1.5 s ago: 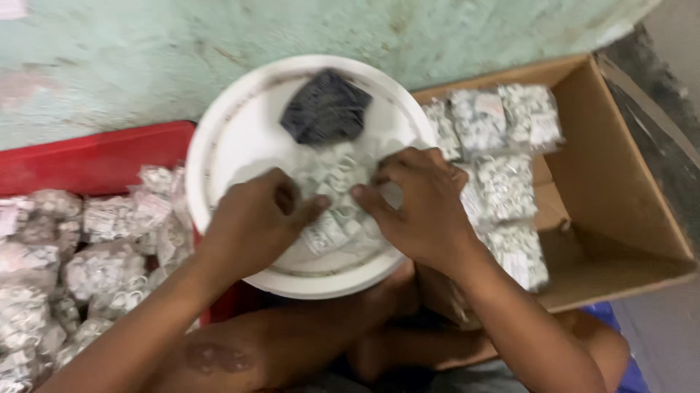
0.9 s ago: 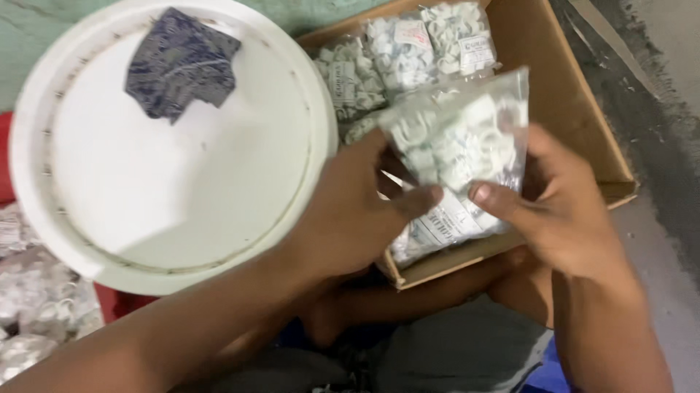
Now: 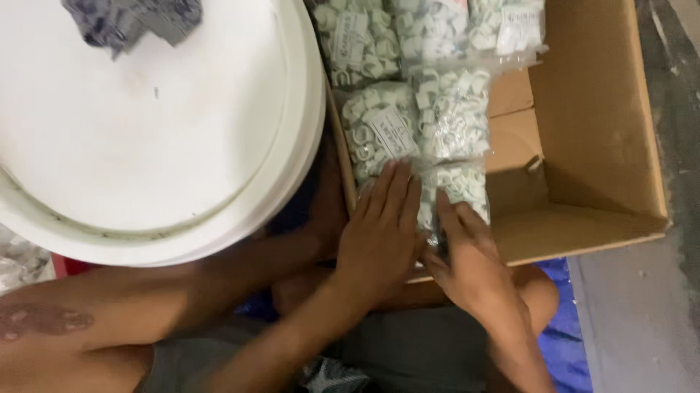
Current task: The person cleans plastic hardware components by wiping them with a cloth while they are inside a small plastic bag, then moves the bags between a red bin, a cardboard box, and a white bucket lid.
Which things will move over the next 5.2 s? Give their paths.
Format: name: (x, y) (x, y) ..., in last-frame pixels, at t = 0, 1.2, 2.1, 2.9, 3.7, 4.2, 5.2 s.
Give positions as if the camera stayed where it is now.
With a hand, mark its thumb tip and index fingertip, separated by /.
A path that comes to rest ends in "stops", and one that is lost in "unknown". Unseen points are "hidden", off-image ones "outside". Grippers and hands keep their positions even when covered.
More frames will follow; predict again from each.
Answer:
clear bag of white cable clips: (416, 221) (415, 240) stops
clear bag of white cable clips: hidden hidden hidden hidden (30, 124) outside outside
left hand: (430, 229)/(419, 177) (522, 108)/outside (611, 137)/outside outside outside/(29, 126) outside (20, 147)/outside
right hand: (428, 252)/(442, 189) outside outside outside outside outside (129, 34)/outside

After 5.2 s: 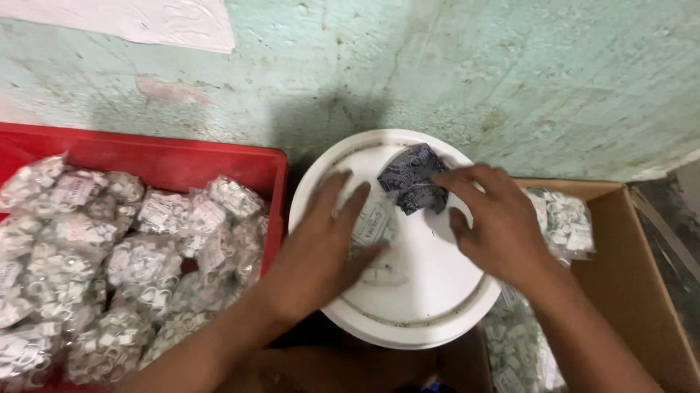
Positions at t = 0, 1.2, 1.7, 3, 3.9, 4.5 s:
clear bag of white cable clips: (374, 238) (401, 231) (398, 242) (406, 234) (397, 212) (395, 212)
dark blue patterned cloth: (415, 179) (418, 192) (415, 220) (432, 191) stops
left hand: (384, 246)/(364, 185) (409, 281)/(396, 176) (405, 287)/(403, 183) (407, 242)/(406, 185) (401, 241)/(386, 255) (402, 244)/(379, 259)
right hand: (459, 209)/(436, 177) (441, 207)/(408, 180) (438, 243)/(403, 224) (446, 237)/(441, 234) (425, 254)/(424, 248) (420, 261)/(413, 248)

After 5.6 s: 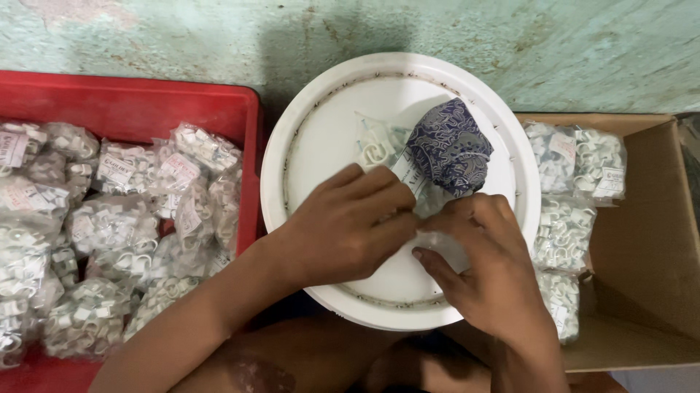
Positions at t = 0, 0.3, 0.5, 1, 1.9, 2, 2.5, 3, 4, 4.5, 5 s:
clear bag of white cable clips: (402, 175) (411, 198) (408, 198) (413, 184) (410, 191) (407, 194) (410, 187) (413, 172) (420, 163) (416, 175) (417, 180)
dark blue patterned cloth: (450, 147) (450, 147) (451, 149) (429, 244) (432, 144) (428, 154) (428, 146) (424, 213) (432, 202) (423, 131) (426, 163)
left hand: (416, 217)/(398, 228) (428, 241)/(438, 155) (418, 268)/(425, 137) (409, 271)/(419, 139) (421, 259)/(399, 119) (421, 256)/(395, 118) (417, 263)/(397, 122) (410, 249)/(397, 123) (411, 213)/(407, 130) (414, 206)/(397, 120) (411, 212)/(401, 132)
right hand: (418, 249)/(419, 224) (490, 218)/(492, 150) (455, 184)/(432, 139) (475, 263)/(408, 244) (458, 169)/(415, 125) (447, 182)/(405, 141) (440, 168)/(412, 119) (444, 235)/(404, 211) (433, 224)/(415, 191) (433, 148)/(403, 103) (459, 174)/(415, 129)

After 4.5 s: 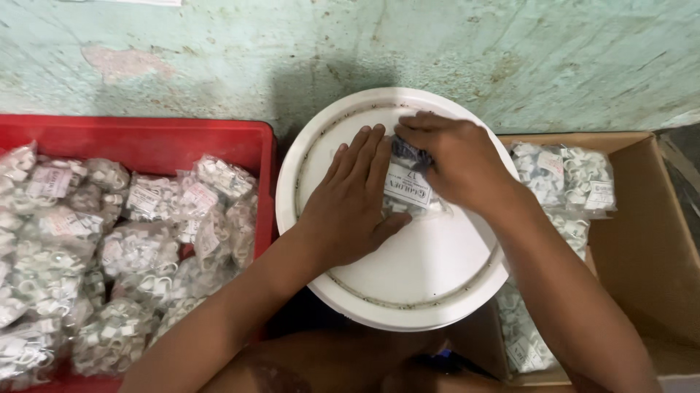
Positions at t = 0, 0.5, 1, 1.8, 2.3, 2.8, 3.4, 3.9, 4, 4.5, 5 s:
clear bag of white cable clips: (408, 186) (410, 190) (410, 178) (407, 191) (397, 185) (401, 195) (395, 177) (393, 187) (395, 185) (400, 190) (459, 146)
dark blue patterned cloth: (411, 148) (414, 174) (427, 209) (454, 251) (443, 230) (398, 150) (408, 188) (411, 179) (421, 203) (469, 182) (561, 152)
left hand: (409, 213)/(388, 140) (407, 218)/(393, 150) (402, 221)/(391, 149) (405, 224)/(391, 151) (378, 188)/(376, 138) (415, 239)/(372, 135) (414, 240)/(370, 139) (414, 247)/(369, 140) (409, 246)/(373, 138) (397, 184)/(342, 152) (426, 153)/(445, 118)
right hand: (424, 163)/(394, 127) (448, 185)/(405, 148) (450, 247)/(407, 199) (499, 290)/(437, 225) (471, 264)/(433, 213) (430, 161)/(383, 136) (415, 207)/(386, 181) (425, 199)/(384, 184) (438, 225)/(394, 213) (479, 182)/(462, 159) (561, 157)/(576, 140)

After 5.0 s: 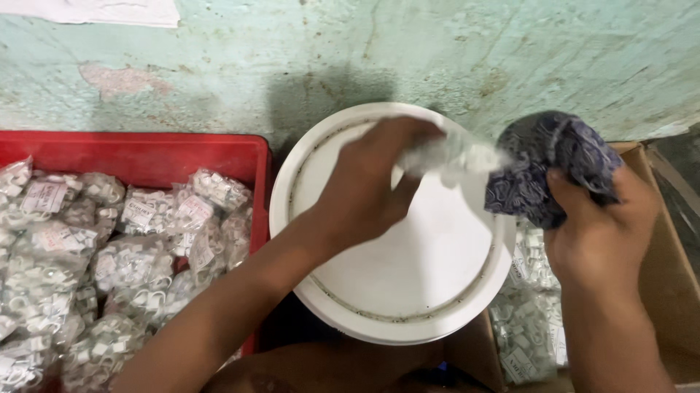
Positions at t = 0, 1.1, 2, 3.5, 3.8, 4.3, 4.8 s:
clear bag of white cable clips: (451, 159) (419, 205) (423, 204) (402, 210) (406, 204) (394, 192) (393, 200)
dark blue patterned cloth: (550, 166) (434, 286) (453, 253) (417, 173) (429, 167) (420, 184) (412, 183)
left hand: (419, 166)/(437, 133) (428, 243)/(435, 164) (426, 228)/(447, 183) (412, 258)/(382, 149) (391, 253)/(393, 156) (419, 249)/(366, 146) (412, 247)/(364, 152)
right hand: (550, 171)/(564, 154) (452, 309)/(405, 289) (466, 282)/(424, 256) (435, 195)/(395, 167) (445, 188)/(416, 151) (410, 207)/(383, 191) (436, 207)/(386, 182)

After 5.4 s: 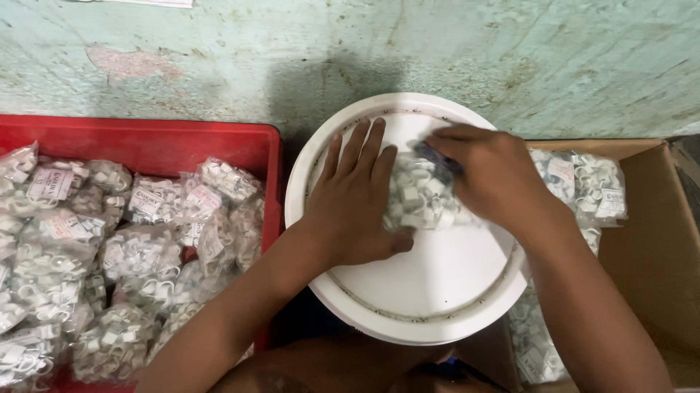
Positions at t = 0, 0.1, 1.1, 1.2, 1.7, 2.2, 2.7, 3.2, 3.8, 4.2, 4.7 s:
clear bag of white cable clips: (422, 193) (423, 192) (413, 199) (410, 188) (417, 196) (419, 198) (417, 230) (429, 311) (660, 331) (601, 342) (596, 342)
dark blue patterned cloth: (437, 156) (458, 170) (430, 162) (435, 196) (420, 154) (514, 262) stops
left hand: (409, 241)/(391, 148) (400, 228)/(399, 142) (425, 237)/(392, 138) (424, 238)/(391, 139) (423, 235)/(393, 139) (414, 194)/(366, 174) (421, 249)/(365, 189) (398, 370)/(377, 300) (656, 347)/(617, 301) (570, 335)/(584, 330) (577, 374)/(603, 331)
right hand: (452, 165)/(425, 141) (469, 180)/(445, 150) (447, 193)/(409, 148) (454, 219)/(413, 182) (438, 166)/(410, 132) (470, 191)/(509, 135) (462, 257)/(498, 195) (566, 366)/(506, 266) (673, 324)/(678, 300) (615, 341)/(621, 325) (612, 347)/(615, 298)

